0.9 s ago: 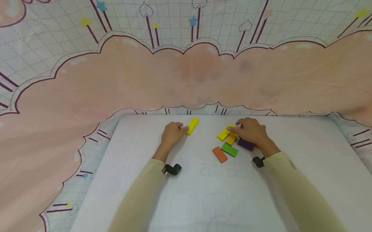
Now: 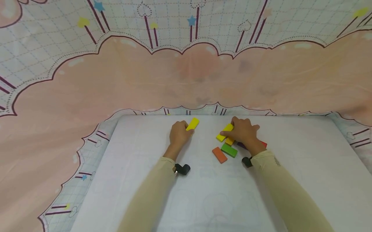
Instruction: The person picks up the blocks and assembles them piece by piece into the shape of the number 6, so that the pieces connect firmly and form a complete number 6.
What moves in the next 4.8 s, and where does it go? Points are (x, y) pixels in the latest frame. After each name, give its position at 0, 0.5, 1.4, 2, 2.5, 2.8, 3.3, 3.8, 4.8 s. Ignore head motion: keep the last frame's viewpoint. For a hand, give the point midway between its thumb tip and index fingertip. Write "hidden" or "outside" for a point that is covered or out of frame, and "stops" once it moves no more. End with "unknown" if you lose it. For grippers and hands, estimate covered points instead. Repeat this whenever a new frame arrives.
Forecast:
yellow block: (192, 125) (191, 130) (180, 148) (177, 149) (178, 148) (179, 148) (178, 148) (179, 147) hidden
yellow block: (225, 133) (223, 131) (202, 133) (189, 130) (188, 128) stops
left hand: (187, 129) (186, 132) (177, 142) (174, 143) (174, 142) (174, 142) (173, 149) (174, 148) unknown
right hand: (223, 130) (218, 127) (201, 127) (189, 125) stops

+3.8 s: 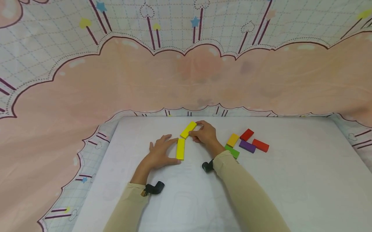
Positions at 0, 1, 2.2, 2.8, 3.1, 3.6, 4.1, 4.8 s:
orange block: (221, 157) (221, 157) (221, 157) (221, 157) (221, 157) (222, 160) (217, 160) (200, 159)
right hand: (189, 128) (189, 127) (209, 137) (216, 155) (217, 156) (217, 159) (211, 158) (197, 155)

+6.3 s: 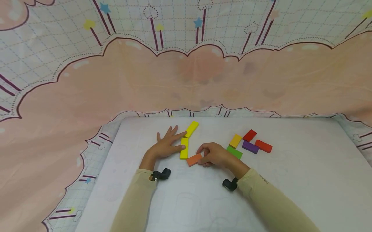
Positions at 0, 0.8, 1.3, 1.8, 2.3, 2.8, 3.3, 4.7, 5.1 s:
green block: (235, 153) (235, 153) (235, 153) (235, 153) (233, 152) (233, 153) (226, 155) (213, 160) (213, 160)
right hand: (193, 158) (193, 158) (200, 153) (220, 147) (230, 153) (228, 156) (220, 155) (208, 159) (208, 159)

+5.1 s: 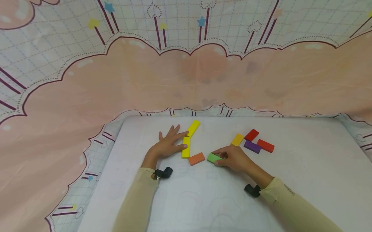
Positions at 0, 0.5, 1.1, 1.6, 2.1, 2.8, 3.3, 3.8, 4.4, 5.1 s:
right hand: (210, 158) (210, 158) (211, 159) (211, 159) (211, 159) (211, 159) (213, 155) (234, 144) (249, 148) (249, 151)

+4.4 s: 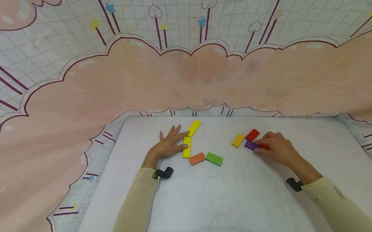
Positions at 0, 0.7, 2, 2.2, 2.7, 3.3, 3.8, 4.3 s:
purple block: (252, 146) (252, 148) (249, 158) (246, 159) (239, 167) (234, 173) (230, 173) (227, 173)
right hand: (250, 148) (250, 151) (242, 159) (238, 159) (232, 166) (227, 173) (223, 174) (221, 174)

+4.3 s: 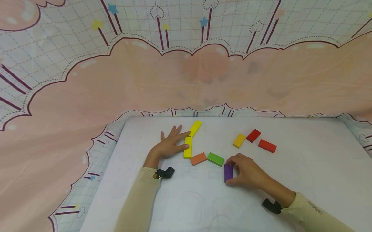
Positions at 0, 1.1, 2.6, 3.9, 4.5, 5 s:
right hand: (222, 174) (223, 172) (222, 172) (257, 146) (264, 149) (265, 148)

